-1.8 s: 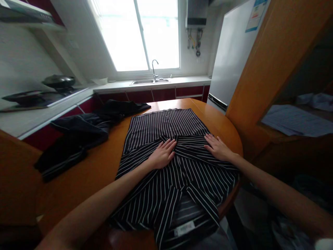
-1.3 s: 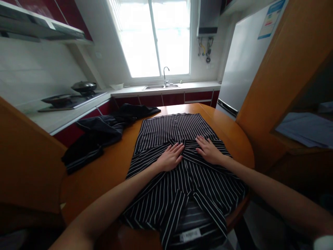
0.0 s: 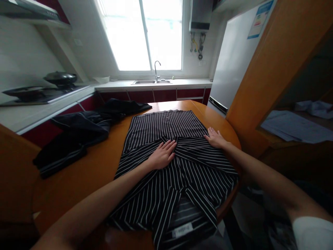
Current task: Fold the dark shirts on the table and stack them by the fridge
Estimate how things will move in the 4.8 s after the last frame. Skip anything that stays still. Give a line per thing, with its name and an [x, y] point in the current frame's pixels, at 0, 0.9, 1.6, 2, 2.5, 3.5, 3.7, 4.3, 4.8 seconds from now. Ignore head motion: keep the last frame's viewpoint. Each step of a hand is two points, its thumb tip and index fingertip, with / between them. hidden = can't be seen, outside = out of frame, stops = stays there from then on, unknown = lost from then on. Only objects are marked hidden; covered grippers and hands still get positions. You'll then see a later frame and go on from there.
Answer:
right hand: [205, 135]/[208, 129] [211, 163]/[209, 149] [221, 185]/[219, 163] [205, 145]/[201, 135] [210, 145]/[215, 138] [174, 151]/[176, 141] [175, 150]/[176, 140] [180, 147]/[178, 148] [178, 149]/[177, 150]

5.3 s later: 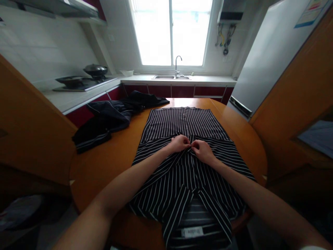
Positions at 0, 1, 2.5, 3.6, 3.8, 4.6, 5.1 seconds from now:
black shirt with white stripes: [188, 160] [191, 162] [191, 162] [197, 168] [196, 168] [195, 154] [186, 141]
left hand: [189, 145]/[188, 146] [191, 148]/[196, 140] [148, 189]/[158, 173] [166, 249]/[176, 229] [168, 238]/[177, 228] [167, 184]/[165, 189] [172, 138]/[167, 139]
right hand: [192, 147]/[190, 148] [218, 145]/[222, 138] [215, 169]/[209, 157] [238, 244]/[221, 215] [232, 242]/[218, 220] [227, 176]/[223, 177] [200, 134]/[205, 138]

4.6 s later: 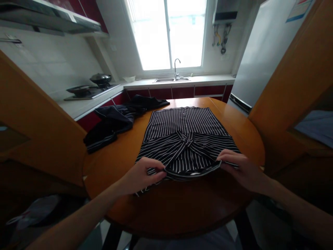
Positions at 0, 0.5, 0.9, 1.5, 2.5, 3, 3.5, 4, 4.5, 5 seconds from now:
black shirt with white stripes: [186, 144] [184, 137] [182, 138] [181, 133] [184, 134] [183, 132] [184, 134] [183, 134] [182, 133] [184, 132]
left hand: [166, 173]/[164, 178] [171, 135]/[167, 137] [171, 138]/[168, 140] [170, 126]/[167, 127] [147, 142]/[145, 142] [147, 136]/[144, 135] [151, 138]/[149, 137] [174, 130]/[170, 131] [168, 127]/[166, 126] [147, 138]/[145, 136]
right hand: [220, 164]/[216, 166] [198, 130]/[202, 133] [197, 135]/[199, 138] [196, 122]/[196, 123] [221, 135]/[226, 137] [222, 130]/[226, 132] [221, 130]/[223, 131] [192, 129]/[194, 128] [196, 126]/[196, 123] [222, 133]/[223, 133]

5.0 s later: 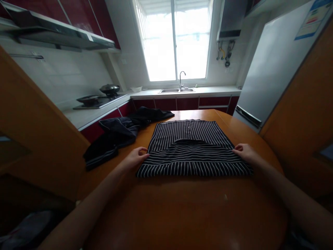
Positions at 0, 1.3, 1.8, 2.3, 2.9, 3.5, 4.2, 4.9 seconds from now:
black shirt with white stripes: [190, 149] [191, 151] [191, 151] [191, 151] [191, 151] [191, 151] [187, 175] [186, 172]
left hand: [150, 155]/[149, 152] [177, 166]/[175, 155] [154, 178]/[157, 161] [138, 179]/[152, 172] [166, 230]/[176, 199] outside/[180, 224] [173, 159]/[170, 160] [171, 159]/[168, 156]
right hand: [232, 151]/[234, 152] [204, 161]/[206, 151] [227, 169]/[223, 155] [240, 176]/[223, 167] [200, 218]/[192, 192] [210, 226]/[201, 198] [197, 161]/[199, 160] [201, 157]/[201, 155]

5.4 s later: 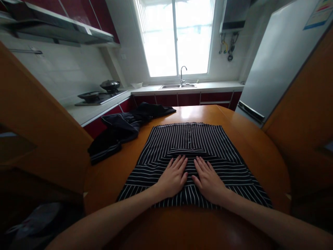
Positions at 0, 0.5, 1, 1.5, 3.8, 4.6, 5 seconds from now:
black shirt with white stripes: [191, 163] [191, 163] [191, 163] [191, 163] [190, 178] [185, 152] [185, 151]
left hand: [187, 174]/[189, 160] [151, 187]/[155, 169] [186, 212]/[194, 191] [179, 233]/[192, 210] [115, 187]/[120, 182] [148, 135]/[147, 137] [150, 133]/[148, 136]
right hand: [192, 177]/[192, 161] [233, 184]/[231, 167] [194, 208]/[183, 187] [207, 237]/[190, 209] [288, 178]/[274, 176] [220, 130]/[219, 130] [218, 130]/[217, 129]

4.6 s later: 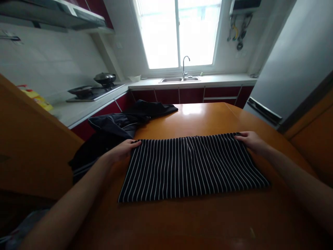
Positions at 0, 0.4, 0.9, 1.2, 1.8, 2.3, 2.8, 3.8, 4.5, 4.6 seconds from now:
left hand: [144, 143]/[142, 146] [146, 141]/[144, 143] [147, 139]/[144, 137] [187, 151]/[189, 139] [166, 147]/[162, 139] [176, 158]/[174, 146] [161, 171]/[159, 157] [181, 136]/[181, 137] [186, 144]/[185, 135] [174, 143]/[172, 135]
right hand: [232, 137]/[231, 137] [229, 136]/[228, 135] [227, 131]/[229, 129] [190, 148]/[187, 137] [215, 143]/[216, 135] [207, 151]/[206, 139] [202, 162]/[202, 150] [192, 134]/[192, 136] [197, 142]/[197, 135] [213, 140]/[213, 133]

